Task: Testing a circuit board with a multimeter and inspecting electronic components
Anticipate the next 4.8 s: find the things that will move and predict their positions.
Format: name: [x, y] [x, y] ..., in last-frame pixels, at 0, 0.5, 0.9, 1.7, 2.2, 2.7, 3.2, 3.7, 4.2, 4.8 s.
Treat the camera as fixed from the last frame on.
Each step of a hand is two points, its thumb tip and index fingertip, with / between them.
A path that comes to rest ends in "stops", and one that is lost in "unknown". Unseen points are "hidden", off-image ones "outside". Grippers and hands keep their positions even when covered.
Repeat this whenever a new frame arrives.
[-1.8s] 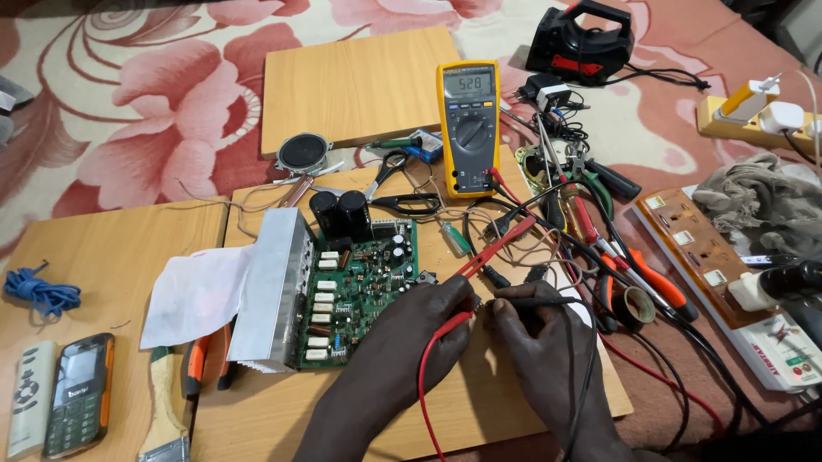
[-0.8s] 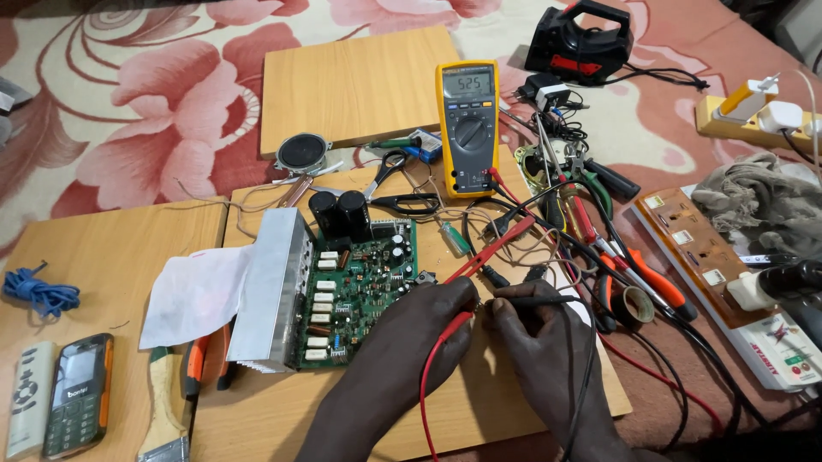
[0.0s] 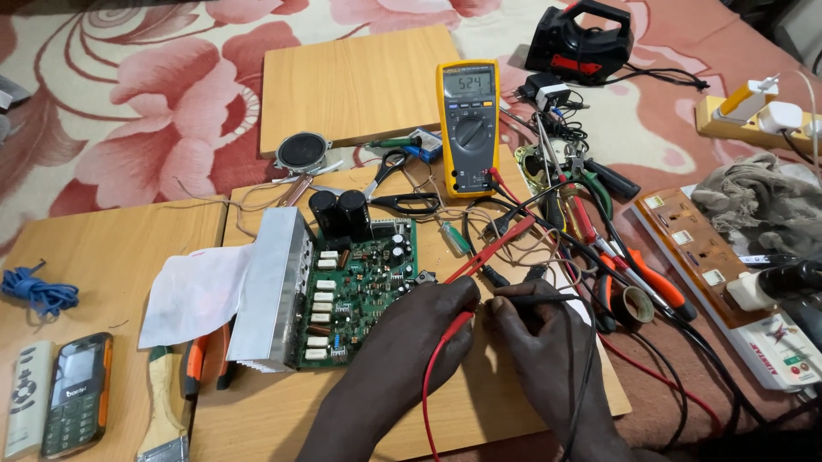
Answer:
red multimeter probe: [456, 325] [456, 325] [456, 326] [456, 325] [457, 325] [447, 309] [383, 276] [372, 275] [384, 278] [390, 280]
black multimeter probe: [524, 299] [527, 298] [526, 298] [527, 295] [529, 297] [517, 302] [491, 315] [463, 330] [445, 268] [464, 277]
black power transistor: hidden hidden hidden hidden hidden [471, 298] [460, 308] [431, 351] stops
left hand: [469, 328]/[464, 323] [469, 330]/[463, 322] [468, 329]/[464, 324] [467, 330]/[466, 324] [469, 331]/[468, 319] [459, 309]/[456, 296] [397, 266]/[391, 257] [386, 259]/[381, 257] [399, 265]/[394, 258] [406, 268]/[400, 261]
right hand: [500, 297]/[497, 296] [504, 296]/[504, 296] [502, 295]/[499, 294] [505, 293]/[501, 292] [506, 295]/[503, 294] [504, 309]/[489, 281] [472, 329]/[471, 296] [445, 380]/[438, 342] [437, 310]/[424, 277] [462, 300]/[436, 268]

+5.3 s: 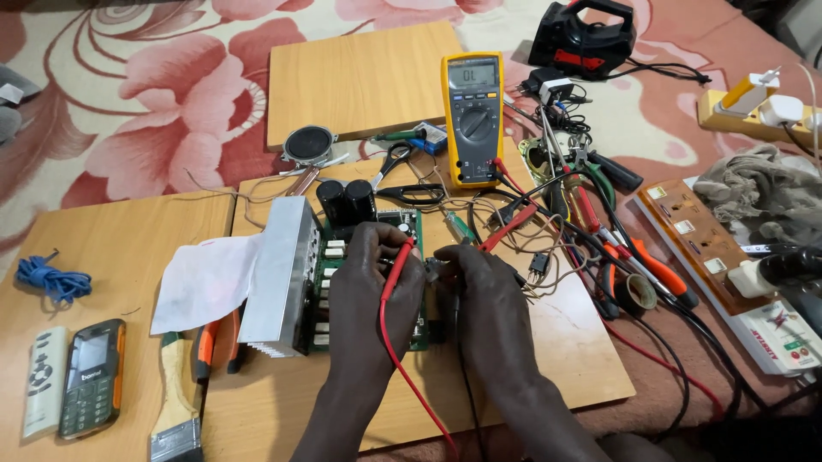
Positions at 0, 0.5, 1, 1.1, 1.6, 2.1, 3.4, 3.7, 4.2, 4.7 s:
red multimeter probe: [397, 267] [409, 270] [445, 311] [444, 313] [450, 321] [450, 321] [451, 323] [451, 323] [452, 316] [454, 317]
black multimeter probe: [465, 266] [491, 277] [553, 297] [546, 293] [532, 294] [522, 293] stops
black power transistor: [434, 268] [450, 277] [467, 287] [466, 287] [471, 290] stops
left hand: [412, 257]/[406, 249] [428, 262]/[422, 255] [462, 309]/[456, 301] [457, 315]/[453, 301] [469, 323]/[462, 303] [464, 324]/[454, 315] [465, 326]/[456, 314] [466, 326]/[456, 315] [466, 325]/[463, 306] [470, 324]/[462, 311]
right hand: [459, 278]/[437, 255] [480, 320]/[472, 282] [535, 282]/[525, 265] [528, 279]/[509, 270] [510, 288]/[512, 281] [499, 292]/[492, 293] stops

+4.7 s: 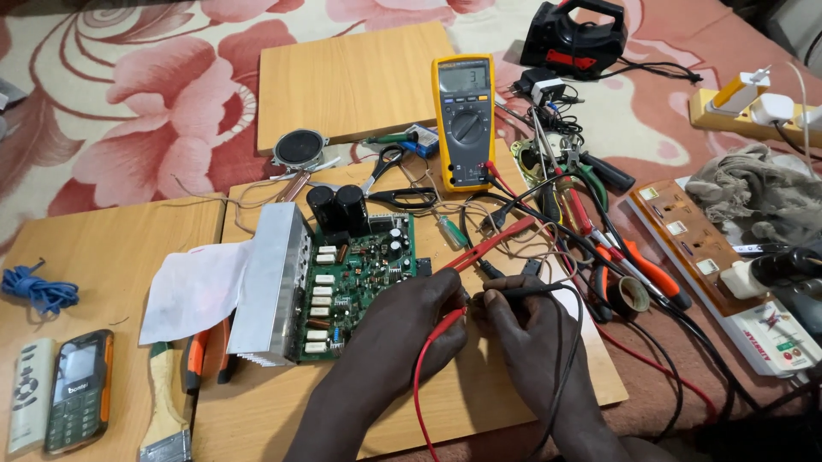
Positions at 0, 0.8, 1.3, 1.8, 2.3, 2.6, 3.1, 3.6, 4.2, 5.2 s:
red multimeter probe: [447, 322] [429, 298] [381, 271] [384, 271] [393, 278] [405, 291] [417, 308] [420, 305] stops
black multimeter probe: [515, 293] [487, 288] [558, 267] [480, 281] [447, 279] [465, 289] [484, 295] [470, 297] [506, 272] [490, 282]
black power transistor: [465, 299] [469, 297] [527, 265] stops
black power transistor: [423, 267] [423, 267] [423, 267] [423, 267] [425, 267] [433, 270] [441, 270] stops
left hand: [462, 329]/[455, 316] [449, 291]/[443, 279] [395, 255]/[390, 248] [398, 261]/[392, 252] [410, 267]/[399, 254] [426, 283]/[415, 270] [435, 305]/[423, 292] [439, 300]/[426, 288] [438, 297]/[429, 289] [446, 297]/[429, 290]
right hand: [493, 292]/[488, 291] [491, 319]/[467, 276] [541, 267]/[542, 251] [474, 275]/[450, 248] [460, 306]/[420, 264] [477, 294]/[436, 261] [467, 294]/[468, 271] [464, 298]/[448, 266] [484, 271]/[489, 253] [467, 284]/[463, 273]

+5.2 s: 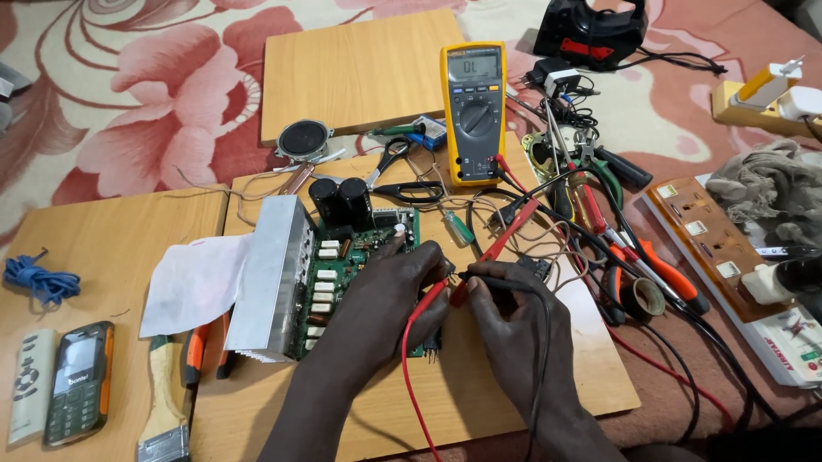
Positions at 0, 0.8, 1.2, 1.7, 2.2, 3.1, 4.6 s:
black multimeter probe: [498, 281] [511, 274] [519, 272] [509, 273] stops
red tweezers: [495, 250] [518, 231] [524, 220] [483, 232] stops
right hand: [474, 283]/[471, 271] [489, 276]/[488, 259] [502, 271]/[506, 254] [491, 275]/[485, 259] [479, 281]/[473, 270] stops

